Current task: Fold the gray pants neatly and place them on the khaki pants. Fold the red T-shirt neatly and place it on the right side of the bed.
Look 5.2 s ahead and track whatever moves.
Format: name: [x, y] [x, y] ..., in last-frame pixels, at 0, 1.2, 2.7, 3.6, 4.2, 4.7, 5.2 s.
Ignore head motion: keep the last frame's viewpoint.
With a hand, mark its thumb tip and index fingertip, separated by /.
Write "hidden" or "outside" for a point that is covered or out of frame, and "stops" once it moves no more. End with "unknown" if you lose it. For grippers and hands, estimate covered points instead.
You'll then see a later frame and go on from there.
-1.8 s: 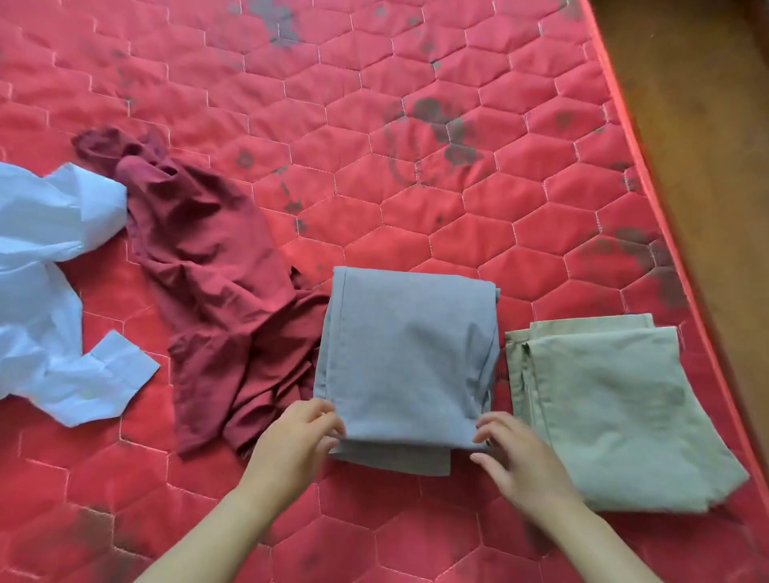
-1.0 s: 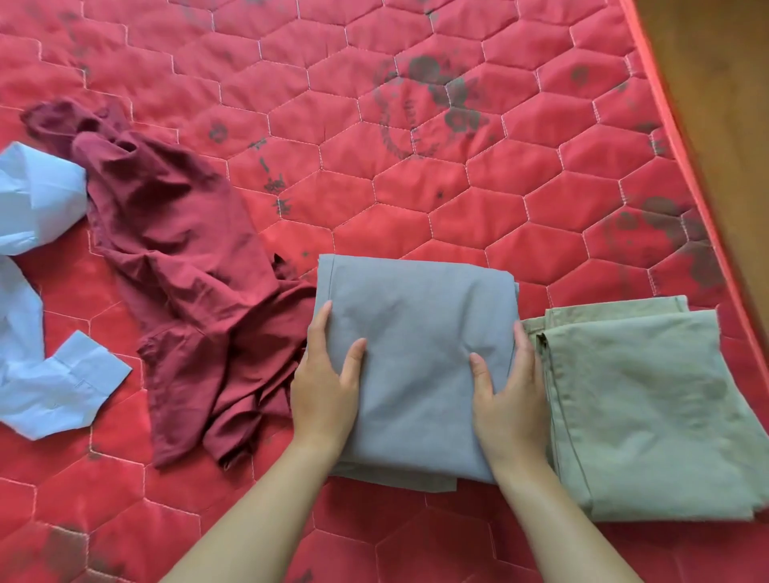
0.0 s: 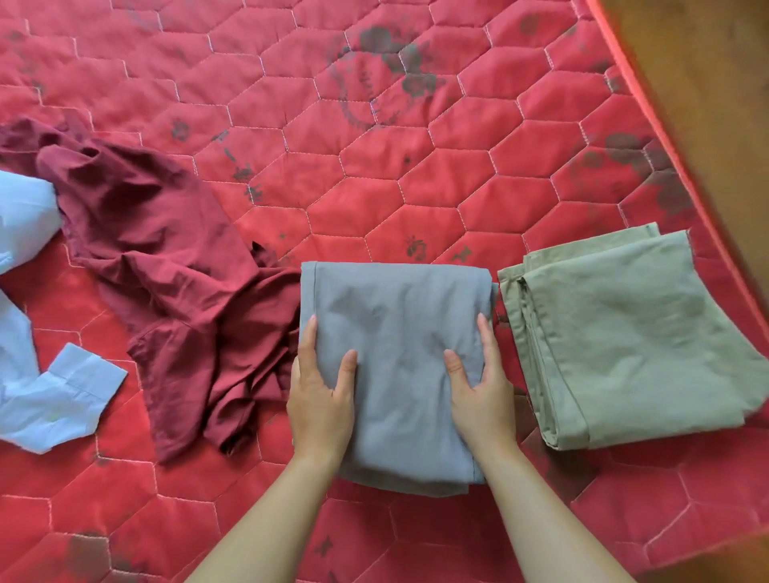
gray pants: [399, 373] [629, 339] [632, 328] stops
dark red short-sleeved shirt: [168, 282] [168, 282] [157, 296] [178, 278] [173, 292] [209, 290] [256, 332]
left hand: [352, 353]/[313, 316] [591, 332]/[576, 281] [154, 360]/[147, 327] [154, 346]/[144, 327] [177, 383]/[154, 353] [229, 414]/[235, 379] [343, 385]/[352, 365]
right hand: [445, 350]/[477, 309] [624, 314]/[625, 274] [314, 318]/[318, 316] [348, 244]/[354, 218] [328, 301]/[343, 265] [340, 395]/[361, 375] [402, 433]/[424, 415]

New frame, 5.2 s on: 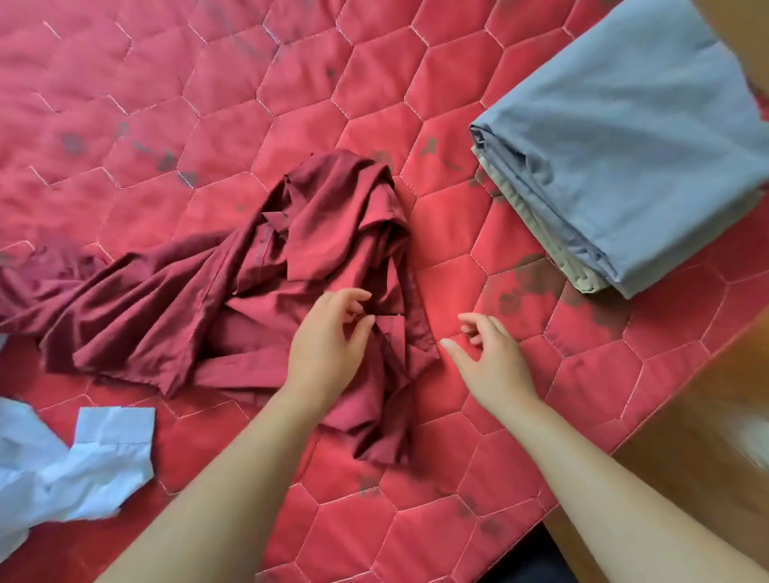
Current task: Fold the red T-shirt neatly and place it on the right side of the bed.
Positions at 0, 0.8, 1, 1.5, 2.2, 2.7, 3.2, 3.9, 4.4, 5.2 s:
dark red short-sleeved shirt: [258, 301] [310, 291] [323, 274] [435, 257] hidden hidden hidden hidden hidden hidden
left hand: [368, 321]/[368, 298] [423, 259]/[421, 237] [471, 256]/[464, 212] [457, 135]/[437, 134] unknown
right hand: [443, 342]/[455, 318] [513, 328]/[534, 303] [489, 358]/[531, 312] [593, 278]/[611, 272] unknown

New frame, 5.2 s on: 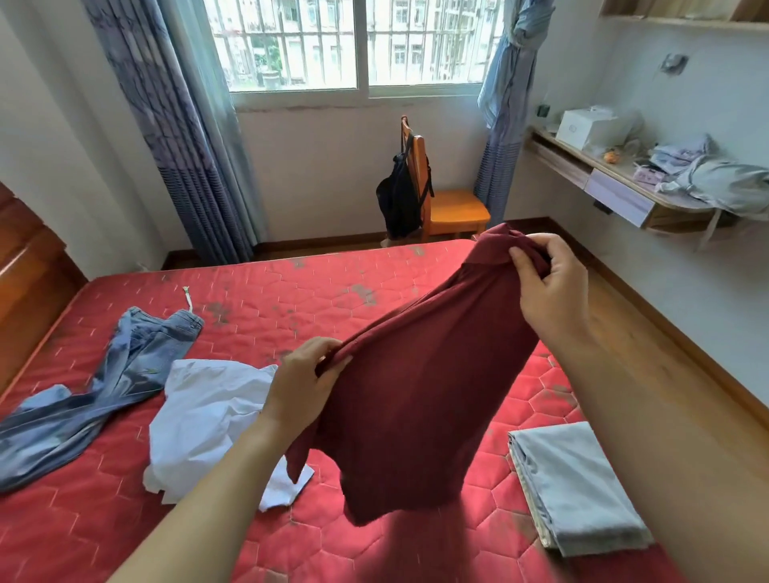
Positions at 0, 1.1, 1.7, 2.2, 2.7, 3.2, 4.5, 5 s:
dark red short-sleeved shirt: [415, 385] [383, 417] [375, 443] [379, 438] [384, 457] [385, 455] [380, 433] [383, 427]
left hand: [347, 358]/[347, 352] [330, 362]/[332, 362] [348, 482]/[336, 467] [370, 527]/[357, 494] [371, 544]/[364, 517] [375, 559]/[370, 522] [329, 408]/[322, 395] [331, 402]/[311, 392]
right hand: [513, 246]/[516, 241] [411, 314]/[413, 312] [411, 467]/[420, 452] [434, 517]/[437, 496] [449, 561]/[454, 532] [467, 568]/[470, 561] [363, 434]/[366, 415] [365, 436]/[367, 416]

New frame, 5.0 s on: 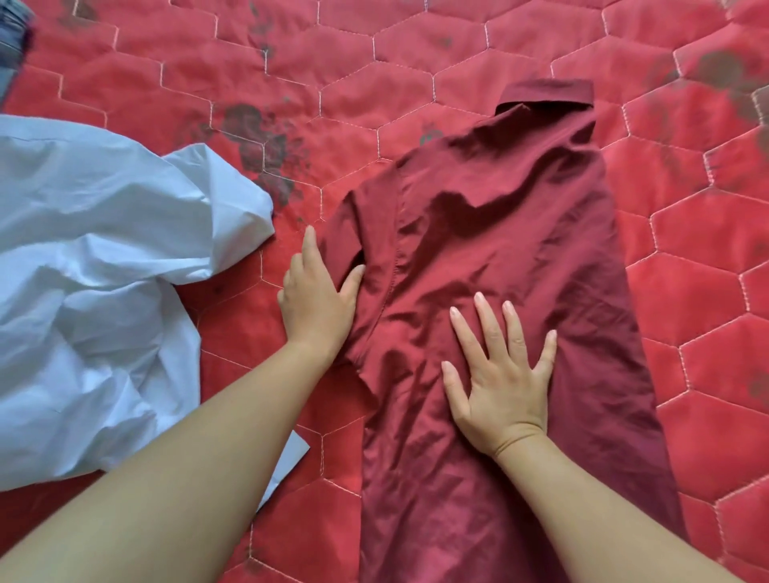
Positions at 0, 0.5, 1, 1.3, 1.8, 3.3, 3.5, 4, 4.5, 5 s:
dark red short-sleeved shirt: [499, 343] [504, 369] [569, 410] [538, 409] [544, 418] [649, 507] [585, 326] [530, 302] [545, 487] [580, 545]
left hand: [359, 263]/[307, 229] [355, 239]/[332, 237] [613, 452]/[595, 383] [496, 416]/[490, 385] [537, 463]/[523, 444] [456, 521]/[402, 428] [457, 283]/[367, 203] [461, 332]/[407, 282] outside/[344, 527] outside
right hand: [447, 363]/[456, 310] [453, 361]/[462, 310] [686, 374]/[706, 332] [555, 394]/[557, 353] [598, 398]/[613, 375] outside outside [596, 339]/[634, 295] outside/[705, 582] outside

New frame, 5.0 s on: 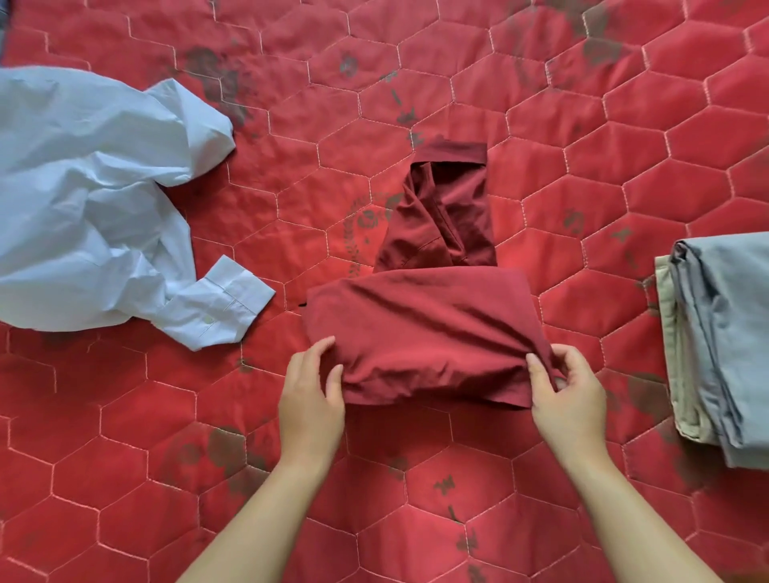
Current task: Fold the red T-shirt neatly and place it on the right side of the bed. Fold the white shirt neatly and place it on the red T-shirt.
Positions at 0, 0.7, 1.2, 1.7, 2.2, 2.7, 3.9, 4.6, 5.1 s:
dark red short-sleeved shirt: [433, 301] [422, 249] [420, 248] [416, 249] [416, 252] [412, 261] [410, 319] [365, 338] [335, 328]
left hand: [339, 368]/[332, 339] [393, 257]/[389, 231] [429, 271]/[434, 264] [358, 186]/[339, 172] [379, 334]/[380, 311] [362, 375]/[361, 367] [382, 322]/[366, 288] [340, 334]/[330, 297] [62, 253]/[37, 216]
right hand: [529, 357]/[534, 352] [502, 213]/[515, 186] [509, 263]/[516, 236] [444, 231]/[443, 204] [449, 357]/[452, 335] [470, 370]/[470, 366] [452, 299]/[472, 263] [390, 323]/[403, 287] [133, 265]/[147, 226]

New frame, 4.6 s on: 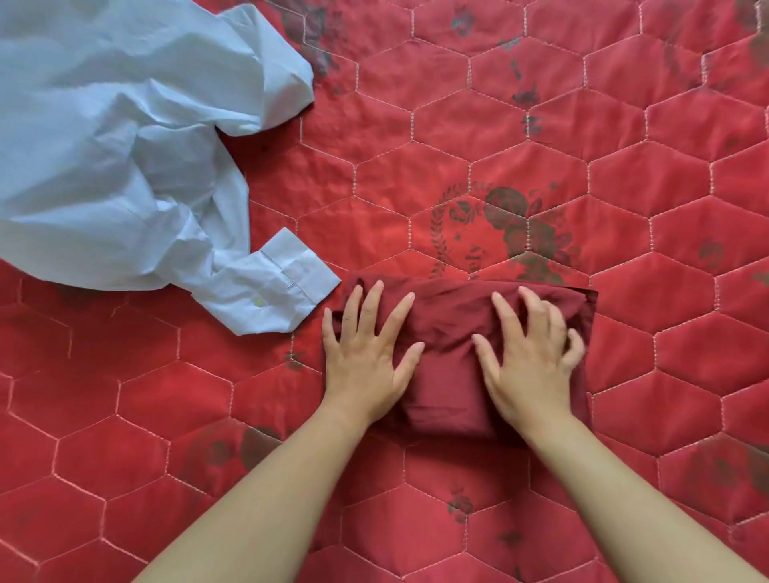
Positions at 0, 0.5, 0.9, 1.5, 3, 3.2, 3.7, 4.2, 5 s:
dark red short-sleeved shirt: [457, 358] [427, 342] stops
white long-sleeved shirt: [126, 156] [126, 156] [147, 165] [179, 213] [209, 289] [184, 291] [121, 344] [133, 331] outside
left hand: [417, 345]/[406, 297] [104, 197]/[78, 146] [77, 244]/[81, 245] [93, 254]/[87, 249] [171, 208]/[184, 216] outside/[14, 273] outside outside unknown
right hand: [475, 340]/[495, 299] [186, 225]/[206, 180] [178, 265]/[165, 264] [161, 201]/[185, 156] [329, 256]/[327, 235] [256, 246]/[246, 223] outside outside unknown

